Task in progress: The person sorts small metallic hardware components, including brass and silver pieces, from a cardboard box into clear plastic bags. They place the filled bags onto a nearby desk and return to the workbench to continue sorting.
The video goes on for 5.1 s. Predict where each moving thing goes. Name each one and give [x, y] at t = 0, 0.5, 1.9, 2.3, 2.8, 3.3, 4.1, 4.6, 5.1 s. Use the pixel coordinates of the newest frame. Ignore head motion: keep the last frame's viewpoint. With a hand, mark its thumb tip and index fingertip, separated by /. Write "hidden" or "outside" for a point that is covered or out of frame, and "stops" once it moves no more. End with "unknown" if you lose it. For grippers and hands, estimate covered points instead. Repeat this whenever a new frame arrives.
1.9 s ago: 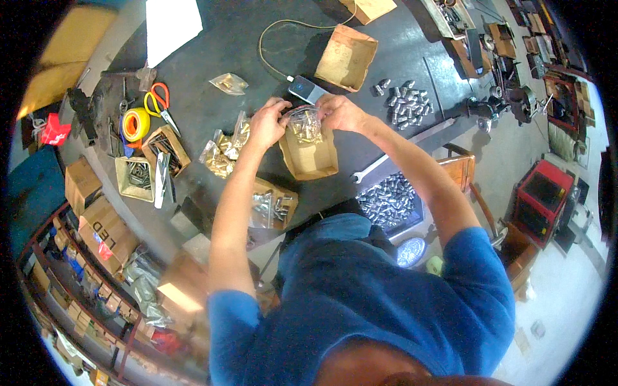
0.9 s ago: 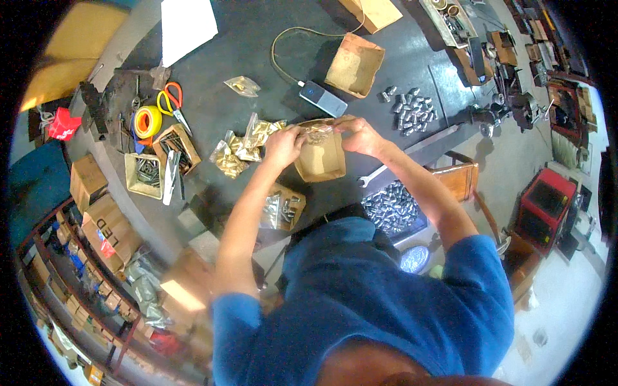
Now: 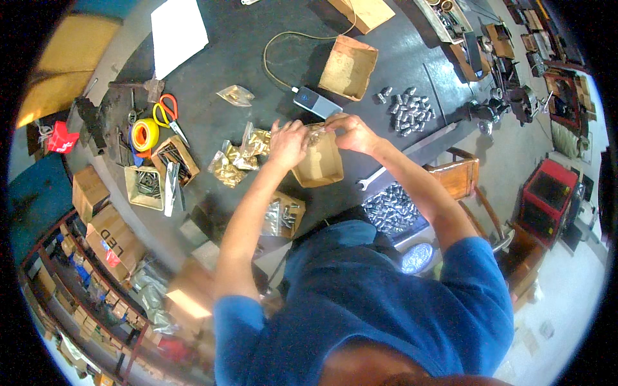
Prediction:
left hand: [305, 138]/[302, 135] [297, 140]/[295, 138] [306, 138]/[304, 136] [308, 137]/[305, 134] [317, 134]/[317, 131] [319, 134]/[319, 133] [310, 136]/[309, 134] [309, 136]/[308, 135] [305, 139]/[304, 137]

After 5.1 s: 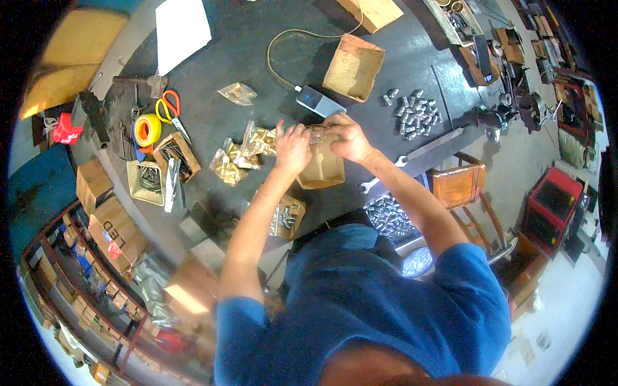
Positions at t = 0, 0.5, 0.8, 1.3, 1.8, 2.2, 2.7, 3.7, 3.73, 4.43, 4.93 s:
clear zip bag of brass fittings: [318, 135] [311, 139] [304, 143] [309, 139] [308, 137] [309, 139] [310, 134] [318, 130] [319, 130] [325, 130] [308, 137]
left hand: [307, 139]/[306, 138] [302, 142]/[303, 139] [298, 145]/[300, 138] [303, 141]/[303, 137] [300, 143]/[296, 136] [299, 148]/[298, 145] [302, 140]/[300, 134] [315, 135]/[314, 132] [315, 135]/[315, 132] [325, 133]/[323, 131] [310, 140]/[307, 135]
right hand: [333, 143]/[325, 135] [329, 149]/[318, 140] [323, 152]/[310, 145] [332, 147]/[320, 137] [339, 145]/[326, 131] [345, 147]/[336, 137] [345, 144]/[336, 134] stops

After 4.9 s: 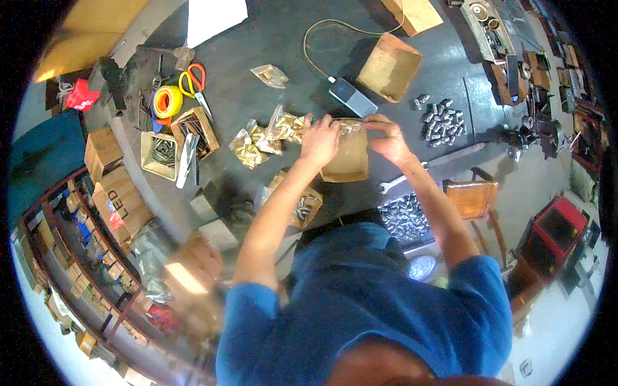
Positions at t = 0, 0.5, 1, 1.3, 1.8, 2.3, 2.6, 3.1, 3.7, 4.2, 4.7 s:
clear zip bag of brass fittings: [349, 128] [344, 131] [349, 149] [344, 142] [335, 138] [330, 138] stops
clear zip bag of brass fittings: [286, 126] [286, 126] [286, 126] [286, 126] [286, 126] [286, 126] [293, 123] [291, 132] [298, 136] [351, 157] [343, 156]
left hand: [337, 132]/[335, 127] [327, 132]/[327, 126] [336, 159]/[337, 152] [332, 142]/[331, 136] [263, 152]/[263, 148] [259, 187]/[252, 178] [267, 190]/[254, 181] [267, 193]/[260, 186] [266, 188]/[265, 183] [269, 184]/[268, 180] [266, 183]/[266, 179]
right hand: [374, 140]/[364, 128] [368, 139]/[360, 129] [374, 153]/[370, 148] [363, 138]/[359, 132] [349, 144]/[343, 130] [311, 134]/[304, 129] [292, 131]/[291, 125] [298, 141]/[297, 140] [287, 130]/[291, 133] [353, 144]/[356, 146] [367, 151]/[363, 142]

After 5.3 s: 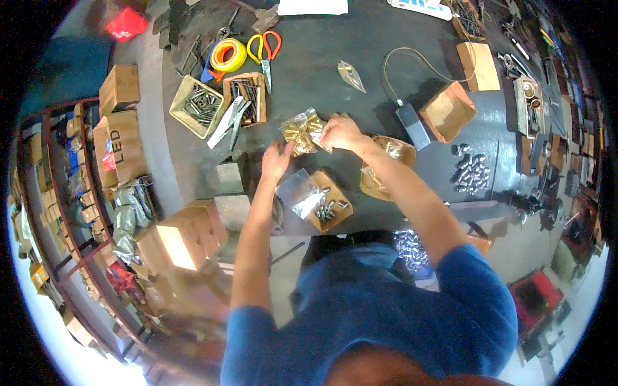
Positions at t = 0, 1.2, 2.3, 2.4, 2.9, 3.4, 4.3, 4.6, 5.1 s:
shallow cardboard box: [385, 170] [385, 170] [385, 170] [385, 170] [384, 170] [365, 155] [306, 115] stops
pair of clear bags of brass fittings: [303, 133] [307, 134] [375, 172] [376, 171] [383, 169] [365, 157] [300, 119] stops
small clear bag with a few brass pieces: [351, 76] [351, 76] [351, 76] [351, 76] [351, 76] [351, 76] [351, 76] [352, 74] [355, 139]
empty clear zip bag: [301, 194] [301, 194] [301, 194] [301, 194] [301, 194] [301, 194] [301, 194] [306, 192] [314, 204]
left hand: [294, 142]/[283, 143] [304, 141]/[297, 137] [372, 185]/[366, 173] [373, 184]/[365, 171] [383, 186]/[374, 171] [351, 176]/[343, 160] [285, 182]/[276, 164] [296, 185]/[287, 166] [301, 197]/[299, 191]
right hand: [324, 142]/[323, 137] [321, 151]/[317, 148] [392, 182]/[393, 170] [396, 184]/[398, 169] [403, 180]/[407, 164] [384, 168]/[386, 151] [358, 126]/[358, 104] [355, 103]/[355, 86] [375, 154]/[372, 145]

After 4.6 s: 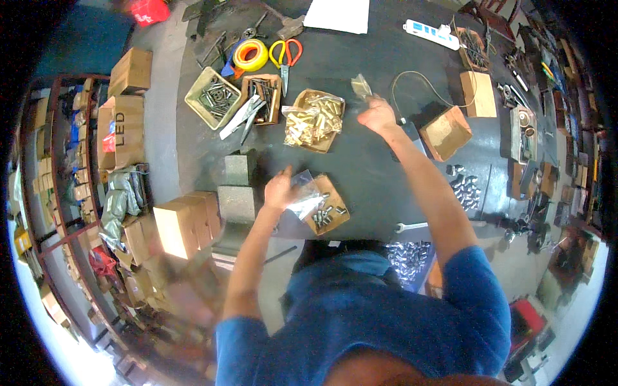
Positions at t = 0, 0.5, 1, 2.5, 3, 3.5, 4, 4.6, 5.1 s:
small clear bag with a few brass pieces: [362, 89] [359, 147] [309, 156] hidden hidden hidden hidden hidden hidden
empty clear zip bag: [305, 194] [312, 206] [321, 214] [366, 313] [356, 355] [337, 370] [349, 384] [401, 376] [430, 379]
left hand: [296, 186]/[290, 167] [300, 198]/[299, 193] [308, 216]/[307, 210] [369, 296]/[371, 291] [358, 352]/[355, 348] [344, 360]/[342, 359] [354, 382]/[355, 381] [404, 370]/[402, 369] [433, 372]/[431, 369]
right hand: [361, 116]/[363, 100] [375, 163]/[373, 155] [329, 172]/[326, 165] [361, 328]/[360, 319] [335, 351]/[337, 348] [329, 364]/[333, 360] [342, 382]/[341, 381] [389, 383]/[393, 379] [423, 385]/[426, 382]

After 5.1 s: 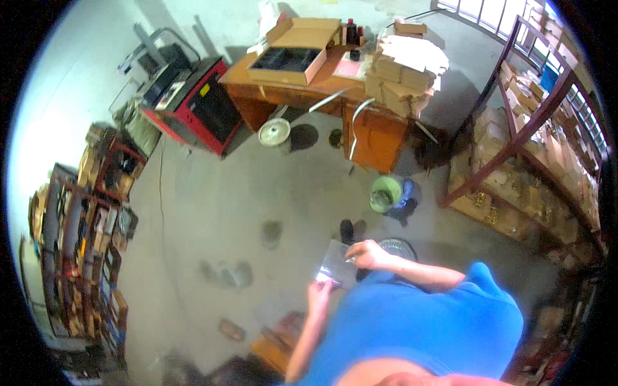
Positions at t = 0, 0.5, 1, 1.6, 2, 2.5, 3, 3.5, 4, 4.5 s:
empty clear zip bag: [338, 264] [308, 146] [321, 75] [349, 19] outside outside [402, 26] [401, 26] [410, 29] [399, 18]
small blue box: hidden hidden hidden hidden hidden hidden [410, 29] [410, 29] [425, 13] [414, 28]
left hand: [330, 279]/[332, 276] [296, 153]/[300, 154] [306, 73]/[307, 73] [343, 17]/[345, 17] outside outside [401, 21]/[402, 22] [401, 21]/[400, 20] [404, 23]/[405, 19] [392, 10]/[392, 7]
right hand: [358, 262]/[347, 255] [328, 138]/[317, 133] [361, 60]/[358, 54] [414, 25]/[413, 25] [419, 24]/[422, 27] [409, 17]/[405, 16] [414, 33]/[415, 34] [412, 31]/[414, 33] [430, 21]/[424, 18] [420, 31]/[419, 31]

